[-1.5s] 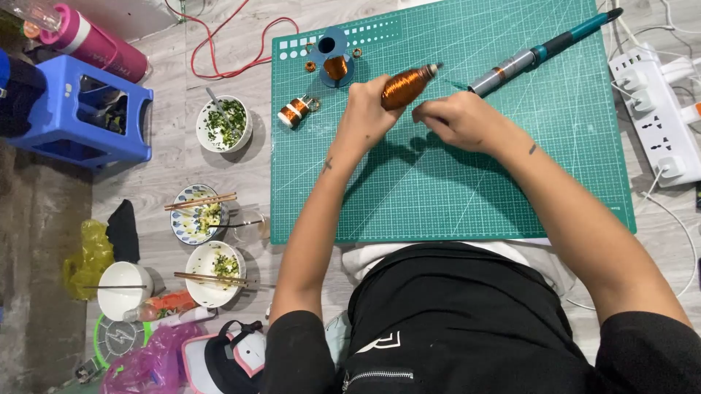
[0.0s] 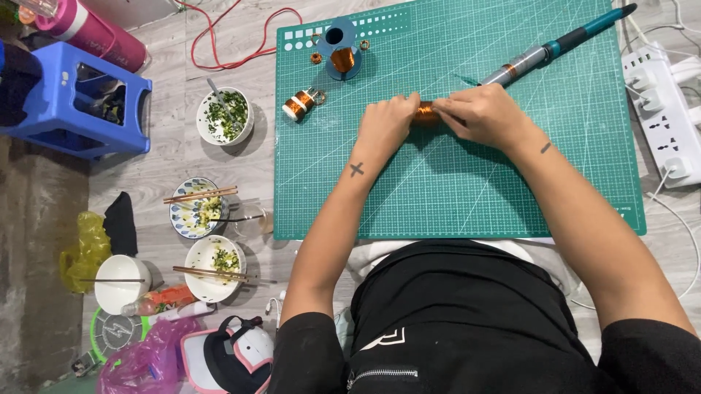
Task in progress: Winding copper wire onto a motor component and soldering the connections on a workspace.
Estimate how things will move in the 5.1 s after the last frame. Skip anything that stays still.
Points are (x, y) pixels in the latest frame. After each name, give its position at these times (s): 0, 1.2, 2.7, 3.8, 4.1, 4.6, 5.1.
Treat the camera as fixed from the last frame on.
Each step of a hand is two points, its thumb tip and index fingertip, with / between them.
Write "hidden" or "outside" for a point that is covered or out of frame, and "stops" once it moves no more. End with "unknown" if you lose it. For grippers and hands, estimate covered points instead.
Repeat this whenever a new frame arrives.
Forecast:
tapered copper wire bobbin: (425, 113) (413, 80) (343, 60) (137, 103) (57, 119) (386, 101) (398, 103)
left hand: (405, 115)/(411, 106) (433, 94)/(424, 84) (364, 64)/(356, 56) outside (91, 109)/(56, 106) (410, 121)/(384, 78) (414, 127)/(399, 103)
right hand: (439, 109)/(435, 107) (449, 96)/(443, 97) (531, 75)/(521, 56) (536, 71)/(526, 56) (537, 71)/(526, 48) (437, 113)/(420, 49) (439, 145)/(430, 152)

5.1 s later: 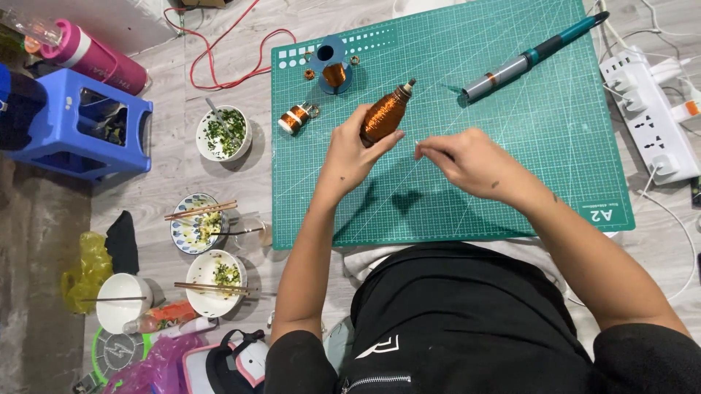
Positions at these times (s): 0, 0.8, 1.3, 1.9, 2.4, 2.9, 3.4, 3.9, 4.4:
tapered copper wire bobbin: (386, 114) (441, 169) (431, 171) (417, 152) (422, 177) (417, 156) (419, 167) (409, 103) (425, 113)
left hand: (402, 135)/(387, 113) (414, 183)/(421, 157) (403, 172)/(414, 162) (396, 164)/(402, 142) (396, 174)/(403, 168) (398, 171)/(406, 140) (393, 163)/(405, 151) (399, 122)/(399, 97) (402, 119)/(411, 103)
right hand: (426, 152)/(419, 159) (458, 165)/(426, 153) (447, 167)/(454, 174) (432, 171)/(429, 177) (441, 156)/(436, 166) (444, 156)/(447, 162) (423, 154)/(420, 159) (423, 119)/(419, 127) (439, 115)/(433, 111)

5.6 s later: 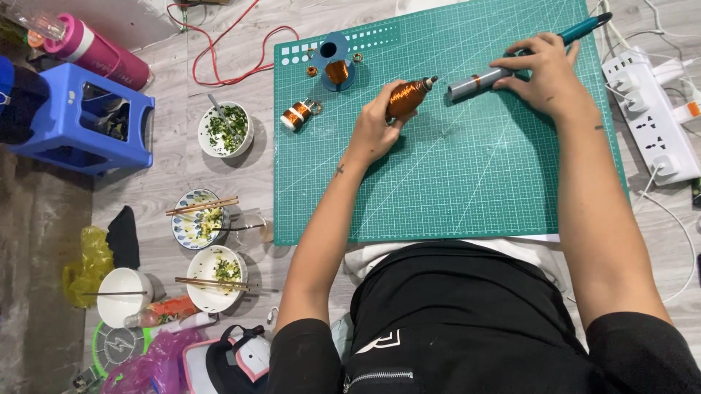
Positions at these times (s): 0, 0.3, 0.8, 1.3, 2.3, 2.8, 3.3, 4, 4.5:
tapered copper wire bobbin: (406, 97) (366, 80) (188, 88) (280, 115) (395, 122) (401, 107) (421, 122) (405, 109) (377, 87)
teal and silver rod-shaped tool: (526, 59) (535, 56) stops
left hand: (414, 117)/(407, 84) (381, 96)/(364, 65) (215, 82)/(175, 75) (302, 126)/(272, 93) (379, 140)/(385, 119) (388, 125)/(391, 97) (407, 118)/(413, 103) (405, 122)/(405, 93) (395, 98)/(378, 77)
right hand: (497, 88)/(493, 70) (512, 76)/(508, 59) (516, 73)/(515, 56) (518, 64)/(505, 32) (422, 160)/(411, 158) (420, 136)/(410, 140) (423, 101)/(418, 105) (430, 97)/(423, 105) (421, 108)/(413, 107)

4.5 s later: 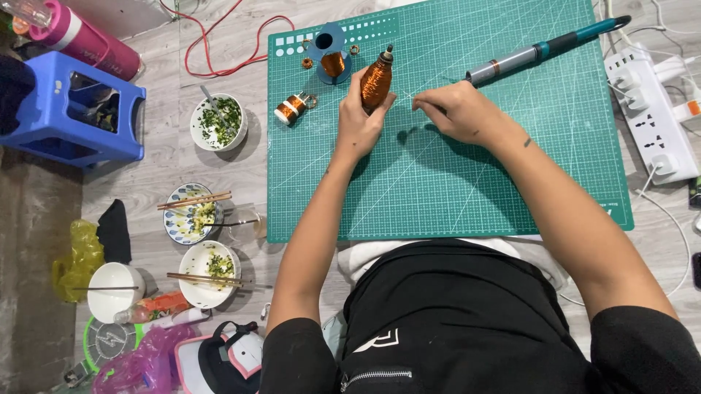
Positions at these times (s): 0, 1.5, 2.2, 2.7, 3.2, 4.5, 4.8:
tapered copper wire bobbin: (377, 82) (391, 89) (396, 88) (381, 92) (384, 93) (394, 100) (394, 99)
left hand: (395, 94)/(378, 72) (412, 106)/(398, 89) (406, 97)/(402, 86) (405, 97)/(399, 83) (408, 96)/(402, 85) (412, 107)/(403, 89) (412, 107)/(403, 88)

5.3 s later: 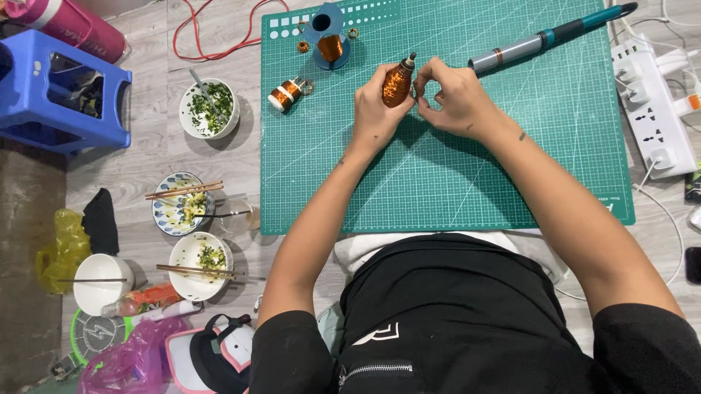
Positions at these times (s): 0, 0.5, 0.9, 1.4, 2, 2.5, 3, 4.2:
tapered copper wire bobbin: (398, 83) (397, 82) (396, 82) (389, 78) (385, 76) (389, 76) (422, 85) (419, 91)
left hand: (415, 94)/(405, 76) (413, 95)/(402, 74) (414, 93)/(403, 75) (406, 88)/(396, 72) (404, 86)/(392, 83) (404, 95)/(390, 69) (402, 92)/(409, 73) (414, 104)/(417, 76)
right hand: (419, 99)/(419, 86) (417, 110)/(418, 91) (422, 95)/(422, 88) (417, 103)/(412, 89) (421, 94)/(413, 90) (420, 100)/(417, 95) (430, 84)/(422, 92) (500, 71)/(499, 51)

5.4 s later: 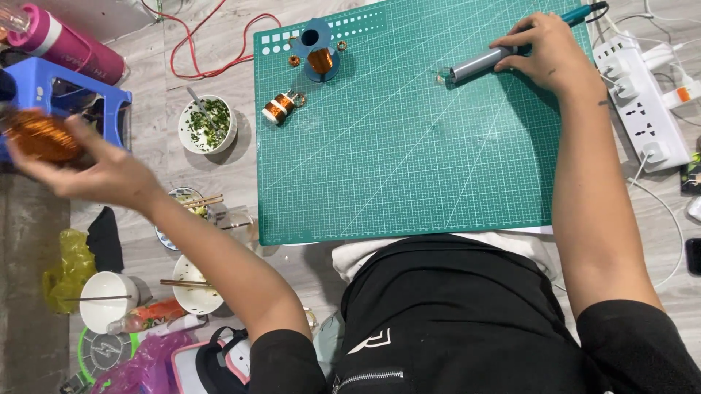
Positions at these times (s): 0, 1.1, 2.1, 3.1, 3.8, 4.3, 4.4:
tapered copper wire bobbin: (42, 136) (187, 161) (441, 57) (428, 109) (431, 104) (455, 152) (454, 138)
left hand: (69, 115)/(14, 137) (242, 160)/(171, 124) (457, 93)/(444, 35) (406, 127)/(419, 97) (411, 109)/(425, 81) (439, 146)/(451, 130) (435, 136)/(450, 115)
right hand: (499, 67)/(494, 49) (498, 68)/(493, 26) (549, 348)/(505, 361) (447, 136)/(433, 150) (447, 147)/(432, 143) (466, 101)/(462, 108) (458, 114)/(450, 123)

